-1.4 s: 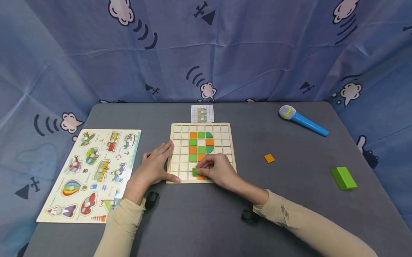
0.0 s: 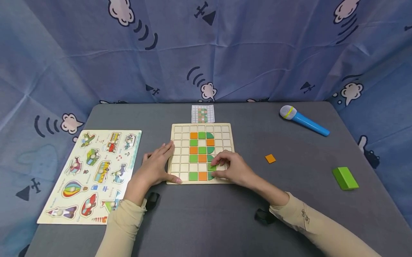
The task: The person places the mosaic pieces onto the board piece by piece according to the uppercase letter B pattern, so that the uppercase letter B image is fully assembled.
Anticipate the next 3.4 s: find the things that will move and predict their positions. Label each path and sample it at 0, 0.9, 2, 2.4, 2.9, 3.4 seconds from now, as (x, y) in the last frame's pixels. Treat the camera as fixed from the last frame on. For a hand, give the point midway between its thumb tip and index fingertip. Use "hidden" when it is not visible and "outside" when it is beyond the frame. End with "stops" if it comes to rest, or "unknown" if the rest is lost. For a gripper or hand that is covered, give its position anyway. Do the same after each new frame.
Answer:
orange square mosaic tile: (270, 158) (269, 158) (224, 157) (203, 164) (193, 167) (193, 167)
right hand: (219, 171) (265, 160) (230, 156) (210, 163) (201, 165) (209, 157)

